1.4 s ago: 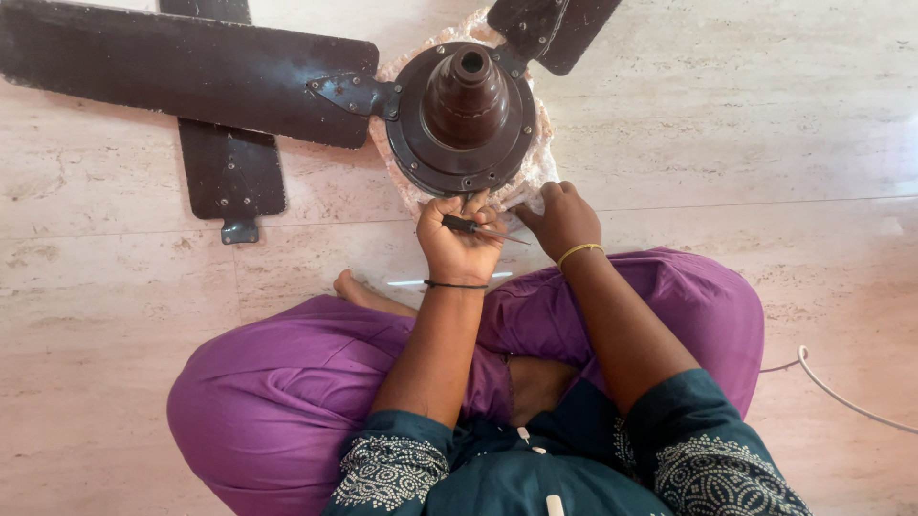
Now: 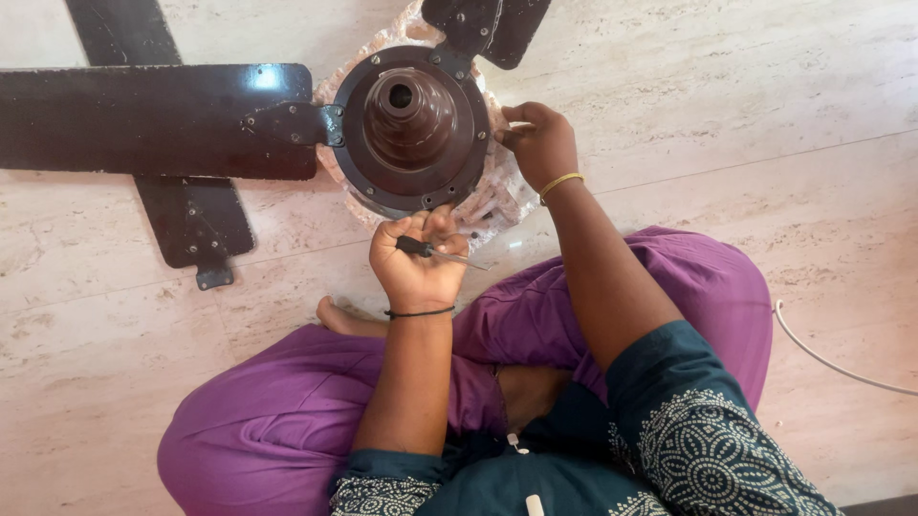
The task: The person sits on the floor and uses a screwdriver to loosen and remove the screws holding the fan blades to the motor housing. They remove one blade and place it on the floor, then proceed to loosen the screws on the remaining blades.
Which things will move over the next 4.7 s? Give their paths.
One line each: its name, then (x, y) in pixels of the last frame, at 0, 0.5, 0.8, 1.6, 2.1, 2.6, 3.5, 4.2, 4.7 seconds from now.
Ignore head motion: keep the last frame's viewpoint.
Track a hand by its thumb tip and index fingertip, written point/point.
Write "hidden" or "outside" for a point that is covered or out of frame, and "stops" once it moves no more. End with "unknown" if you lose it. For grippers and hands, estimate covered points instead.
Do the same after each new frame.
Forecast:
black-handled screwdriver: (433, 252) (425, 274) (432, 256) (417, 256) (277, 264) (405, 304) (419, 280) (481, 247) (516, 419)
left hand: (404, 216)/(416, 214) (465, 253)/(449, 214) (454, 239)/(440, 200) (447, 256)/(436, 212) (288, 281)/(278, 249) (422, 339)/(410, 310) (400, 299)/(410, 291) (421, 296)/(412, 290) (420, 287)/(406, 280)
right hand: (498, 135)/(504, 115) (505, 134)/(513, 99) (514, 204)/(525, 102) (503, 217)/(526, 105) (470, 208)/(487, 161) (437, 304)/(435, 290) (441, 283)/(429, 249) (494, 248)/(502, 218) (559, 415)/(559, 384)

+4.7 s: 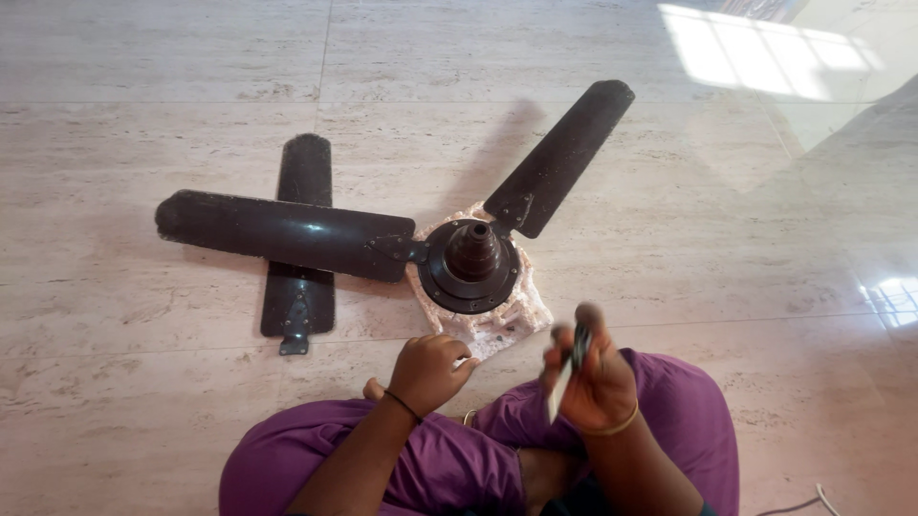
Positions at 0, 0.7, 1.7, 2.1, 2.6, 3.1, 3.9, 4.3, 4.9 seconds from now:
black-handled screwdriver: (572, 361) (655, 279) (491, 319) (450, 241) (442, 235) (443, 234) (428, 248) hidden hidden
left hand: (475, 362)/(464, 360) (375, 277)/(342, 300) (377, 269)/(377, 276) (372, 267)/(380, 268) (376, 265)/(380, 267) (378, 264)/(386, 267) (372, 264)/(381, 269) (395, 269)/(373, 278) (420, 270)/(406, 238)
right hand: (597, 355)/(596, 330) (674, 293)/(684, 296) (500, 310)/(499, 297) (434, 253)/(448, 240) (426, 248)/(448, 237) (423, 244)/(452, 236) (428, 253)/(440, 246) (426, 245)/(442, 247) (436, 254)/(429, 254)

